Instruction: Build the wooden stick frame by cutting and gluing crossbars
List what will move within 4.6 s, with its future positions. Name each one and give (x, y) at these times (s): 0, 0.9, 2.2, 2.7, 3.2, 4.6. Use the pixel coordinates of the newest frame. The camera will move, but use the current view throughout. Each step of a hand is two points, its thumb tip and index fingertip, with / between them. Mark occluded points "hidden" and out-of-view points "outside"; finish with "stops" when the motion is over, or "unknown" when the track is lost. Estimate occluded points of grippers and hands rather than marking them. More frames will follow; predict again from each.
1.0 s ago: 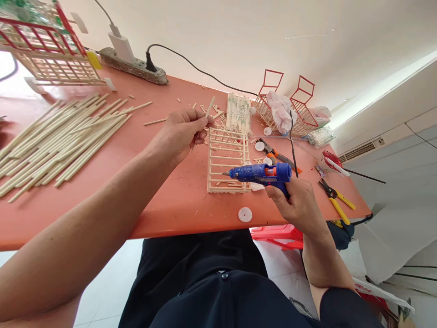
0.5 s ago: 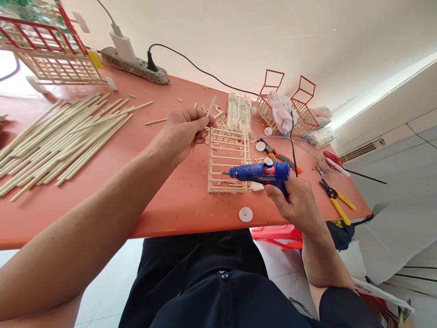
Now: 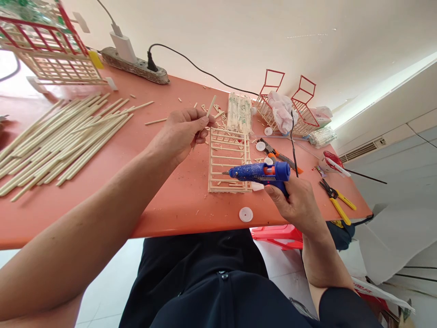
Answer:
blue hot glue gun: (262, 173) (265, 180) (263, 185) (262, 185) (263, 181) (262, 181)
right hand: (265, 184)/(266, 180) (267, 189)/(283, 199) (264, 194)/(281, 204) (264, 195)/(282, 205) (265, 191)/(285, 203) (262, 188)/(269, 193)

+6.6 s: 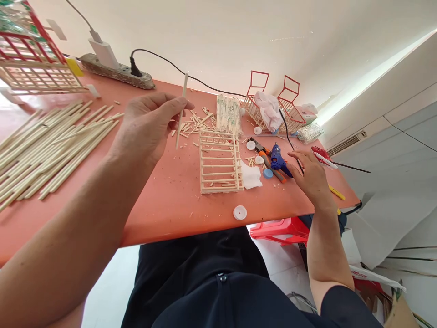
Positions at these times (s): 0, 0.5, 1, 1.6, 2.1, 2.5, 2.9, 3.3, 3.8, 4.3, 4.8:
thin wooden stick: (182, 111) (197, 126) (209, 143) (226, 133) (229, 138) (217, 163) (217, 161) (215, 160) stops
left hand: (184, 101)/(190, 105) (207, 116)/(206, 121) (222, 140)/(209, 147) (218, 154)/(200, 164) (209, 132)/(202, 146) (200, 119)/(192, 138) (199, 118)/(191, 138) (199, 122)/(191, 139) (200, 123)/(189, 138) (198, 121)/(190, 138) (204, 126)/(207, 126)
right hand: (288, 163)/(286, 154) (267, 132)/(260, 129) (211, 101)/(224, 118) (230, 92)/(242, 112) (234, 100)/(244, 116) (210, 129)/(222, 139) (213, 130)/(224, 138) (209, 127)/(218, 137) (205, 126)/(218, 134) (210, 125)/(214, 132) (238, 128)/(231, 136)

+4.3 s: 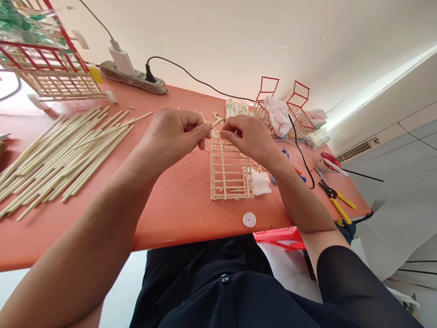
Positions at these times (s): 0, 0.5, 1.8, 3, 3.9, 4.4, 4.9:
left hand: (211, 129)/(204, 146) (216, 134)/(219, 134) (229, 141)/(224, 138) (228, 141)/(224, 142) (233, 145)/(225, 141) stops
right hand: (221, 132)/(226, 139) (251, 137)/(243, 144) (229, 187)/(223, 179) (228, 209)/(225, 195) (229, 188)/(218, 174) (229, 183)/(217, 165) (229, 189)/(220, 176)

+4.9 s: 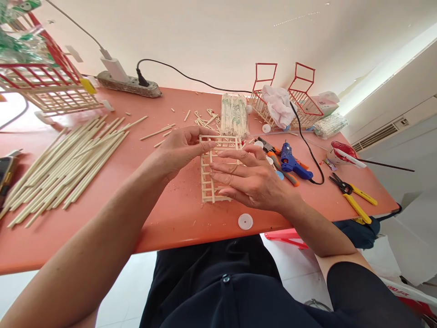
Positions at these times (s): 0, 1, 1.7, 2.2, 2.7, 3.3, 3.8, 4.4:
left hand: (221, 145)/(217, 138) (222, 145)/(216, 139) (223, 155)/(221, 135) (223, 154)/(221, 136) (221, 153)/(221, 136) (217, 154)/(220, 138) (218, 156)/(220, 141) (223, 151)/(220, 139)
right hand: (218, 190)/(211, 176) (216, 204)/(214, 193) (215, 194)/(205, 179) (226, 207)/(210, 188) (211, 202)/(196, 167) (207, 197)/(194, 165) (206, 197)/(194, 166) (203, 220)/(193, 174)

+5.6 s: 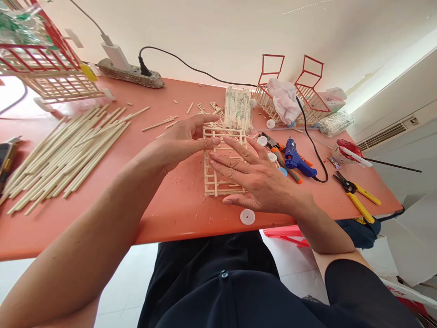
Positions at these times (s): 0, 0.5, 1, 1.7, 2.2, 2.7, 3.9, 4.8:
pair of short wooden sticks: (162, 128) (162, 128) (162, 128) (162, 128) (162, 128) (162, 128) (164, 123) (222, 141)
left hand: (226, 143)/(223, 119) (228, 144)/(223, 131) (224, 128)/(219, 119) (173, 118)/(175, 106) (169, 130)/(167, 127) (135, 117)/(143, 108) (169, 133)/(160, 132) (229, 152)/(223, 150)
right hand: (219, 201)/(204, 165) (221, 198)/(206, 162) (226, 176)/(214, 148) (237, 156)/(226, 140) (235, 157)/(225, 142) (234, 157)/(225, 142) (262, 132)/(246, 119) (243, 107)/(229, 113)

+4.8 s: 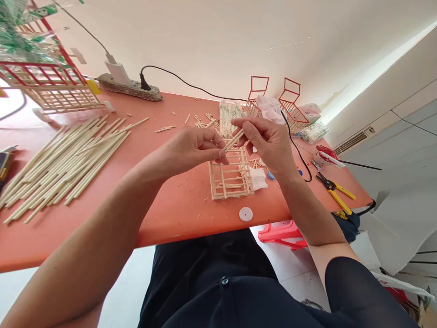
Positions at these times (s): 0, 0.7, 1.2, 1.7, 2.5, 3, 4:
pair of short wooden sticks: (230, 144) (219, 146) (219, 145) (217, 154) (229, 176) stops
left hand: (228, 156)/(222, 155) (237, 156)/(225, 162) (240, 154)/(221, 162) (237, 151)/(229, 156) (226, 143)/(222, 150) stops
right hand: (241, 119)/(228, 124) (225, 141)/(226, 100) (216, 172)/(218, 109) (216, 179)/(213, 121) (229, 202)/(221, 154) (229, 199)/(223, 151) (230, 197)/(225, 152)

